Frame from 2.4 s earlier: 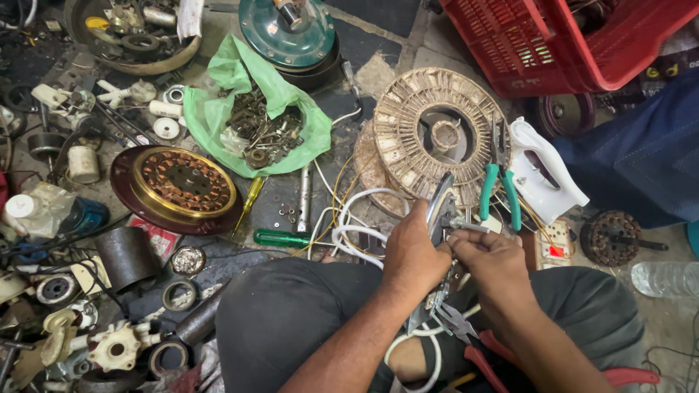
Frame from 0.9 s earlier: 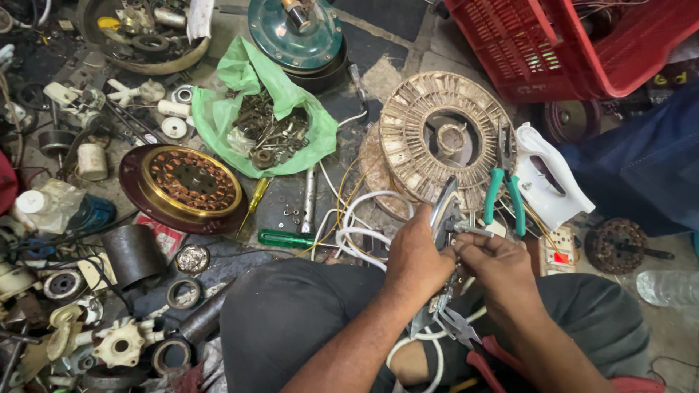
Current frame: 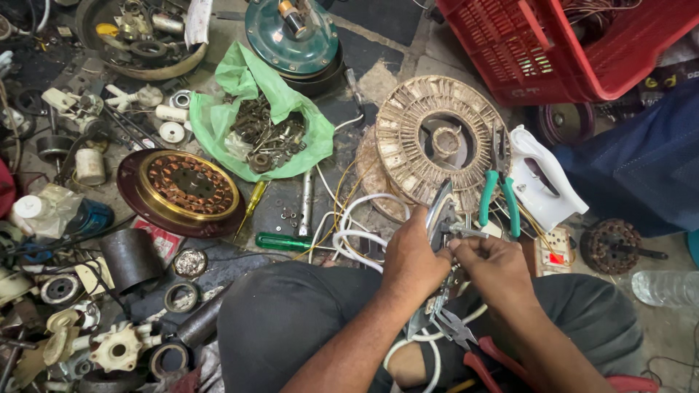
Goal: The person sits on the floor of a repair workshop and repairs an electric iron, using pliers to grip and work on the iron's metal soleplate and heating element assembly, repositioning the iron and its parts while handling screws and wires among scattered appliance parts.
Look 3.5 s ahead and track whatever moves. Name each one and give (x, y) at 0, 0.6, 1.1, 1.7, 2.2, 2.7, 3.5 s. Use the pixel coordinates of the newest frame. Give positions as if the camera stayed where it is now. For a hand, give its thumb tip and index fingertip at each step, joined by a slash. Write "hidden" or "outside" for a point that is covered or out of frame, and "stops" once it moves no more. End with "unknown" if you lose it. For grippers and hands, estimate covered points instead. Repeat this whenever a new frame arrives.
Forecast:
metal iron soleplate and heating element assembly: (440, 257) (433, 255) (420, 257) (417, 192) (416, 188) (431, 189) (436, 172)
red-handled pliers: (476, 353) (476, 353) (469, 346) (459, 298) (429, 278) stops
left hand: (454, 245)/(429, 209) (443, 253)/(420, 215) (400, 209)/(401, 218) (385, 143)/(388, 161) (390, 154)/(382, 136) (410, 172)/(402, 144) (322, 192)/(330, 179)
right hand: (454, 246)/(452, 251) (469, 260)/(468, 259) (442, 262)/(442, 261) (454, 225)/(454, 225) (463, 184)/(456, 174) (432, 162)/(437, 156) (396, 212)/(391, 197)

